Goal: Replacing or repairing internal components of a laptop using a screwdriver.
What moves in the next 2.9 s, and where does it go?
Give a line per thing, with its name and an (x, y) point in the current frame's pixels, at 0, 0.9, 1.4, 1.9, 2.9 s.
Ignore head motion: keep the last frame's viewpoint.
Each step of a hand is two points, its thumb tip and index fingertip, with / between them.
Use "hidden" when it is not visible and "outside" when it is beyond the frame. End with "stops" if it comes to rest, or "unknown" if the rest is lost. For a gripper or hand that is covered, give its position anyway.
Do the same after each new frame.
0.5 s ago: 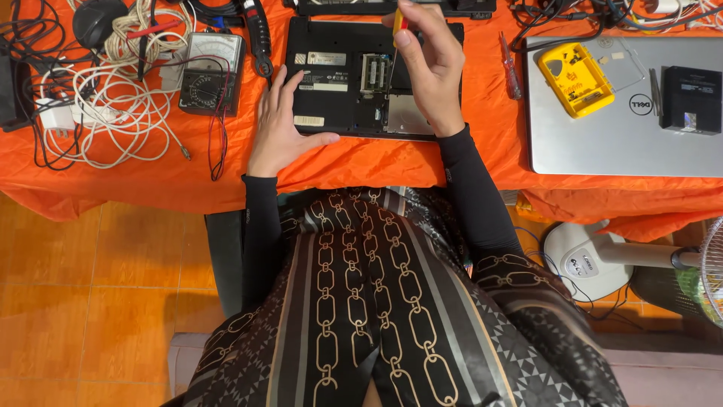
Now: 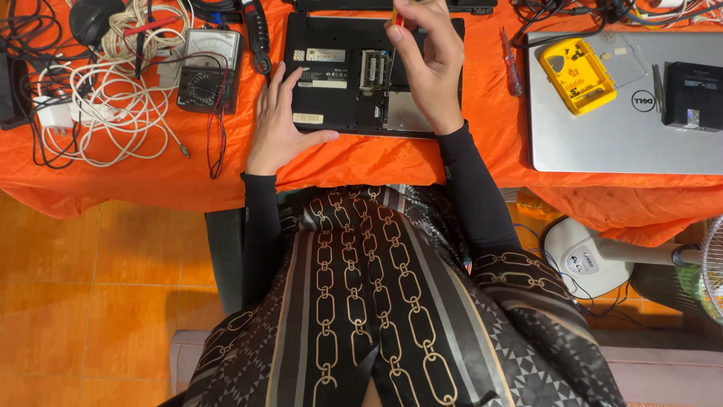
yellow and red screwdriver: (394, 43) (401, 38) (398, 41) (400, 43) (656, 85)
right hand: (392, 33)/(396, 10) (400, 23)/outside (396, 21)/outside (399, 25)/outside (691, 92)/(679, 85)

